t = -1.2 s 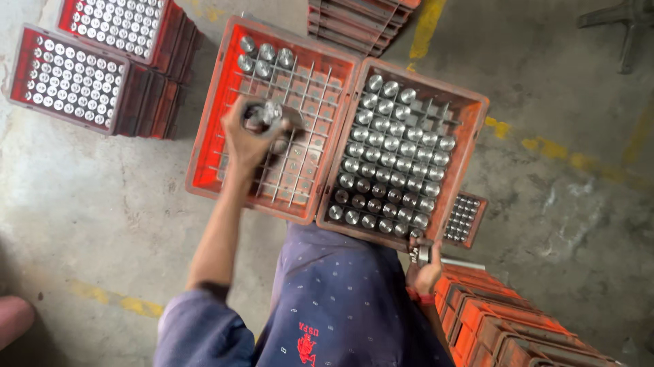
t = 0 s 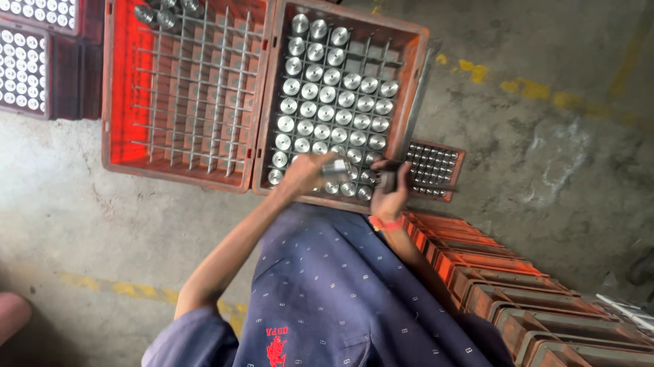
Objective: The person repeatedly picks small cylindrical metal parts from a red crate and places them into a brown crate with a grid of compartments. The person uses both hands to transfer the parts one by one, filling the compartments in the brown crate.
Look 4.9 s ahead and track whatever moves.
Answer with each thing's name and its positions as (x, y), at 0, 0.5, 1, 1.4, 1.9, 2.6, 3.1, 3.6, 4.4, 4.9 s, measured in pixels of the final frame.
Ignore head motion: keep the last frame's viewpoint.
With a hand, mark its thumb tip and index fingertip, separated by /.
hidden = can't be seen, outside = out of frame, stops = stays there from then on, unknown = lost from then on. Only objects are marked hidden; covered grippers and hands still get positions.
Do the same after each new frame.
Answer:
metal gauge with long rod: (389, 178) (400, 187) (393, 200) (381, 202) (350, 185) (358, 196) (396, 176) (403, 184) (365, 188) (341, 188)
small metal cylinder: (335, 168) (349, 62) (355, 61) stops
small metal cylinder: (168, 18) (168, 18) (169, 17) (172, 20) (283, 170) (340, 200) (352, 50) (359, 40) stops
small metal cylinder: (145, 14) (145, 14) (145, 14) (145, 14) (145, 14) (145, 14) (145, 14) (145, 14) (157, 92) (325, 195)
left hand: (345, 180)/(342, 155) (354, 73)/(356, 52) (203, 29)/outside (193, 26)/(168, 8) (309, 173)/(302, 168) (341, 209)/(342, 185) (355, 63)/(350, 31) (228, 52)/(197, 17) (190, 94)/(176, 84) (333, 203)/(328, 184)
right hand: (411, 167)/(385, 169) (425, 173)/(402, 172) (407, 178)/(393, 186) (396, 184)/(376, 192) (363, 162)/(340, 172) (386, 175)/(355, 154) (430, 167)/(415, 133) (431, 172)/(412, 144) (392, 170)/(367, 150) (362, 164)/(327, 151)

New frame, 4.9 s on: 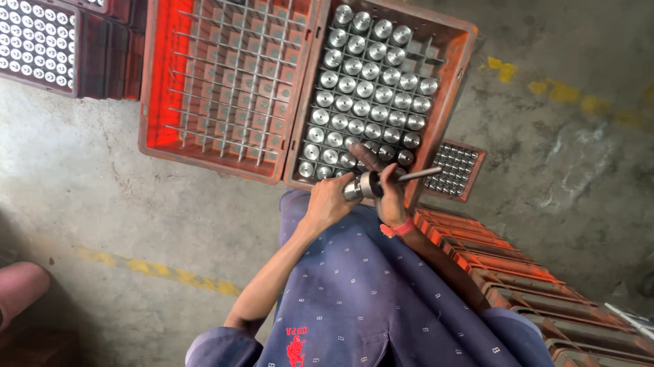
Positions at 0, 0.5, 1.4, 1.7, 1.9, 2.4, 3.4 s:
metal gauge with long rod: (371, 185) (409, 175) (425, 183) (424, 184) (423, 188) (391, 175) (439, 170)
small metal cylinder: (352, 190) (371, 174) (418, 61) stops
small metal cylinder: outside outside outside outside outside (328, 156) (371, 112)
left hand: (358, 198)/(355, 179) (382, 185)/(376, 159) (284, 22)/outside outside outside (342, 160)/(336, 155) (381, 128)/(371, 101)
right hand: (395, 161)/(358, 146) (438, 160)/(405, 139) (453, 167)/(424, 148) (452, 167)/(424, 149) (450, 170)/(421, 153) (414, 156)/(382, 144) (471, 161)/(441, 133)

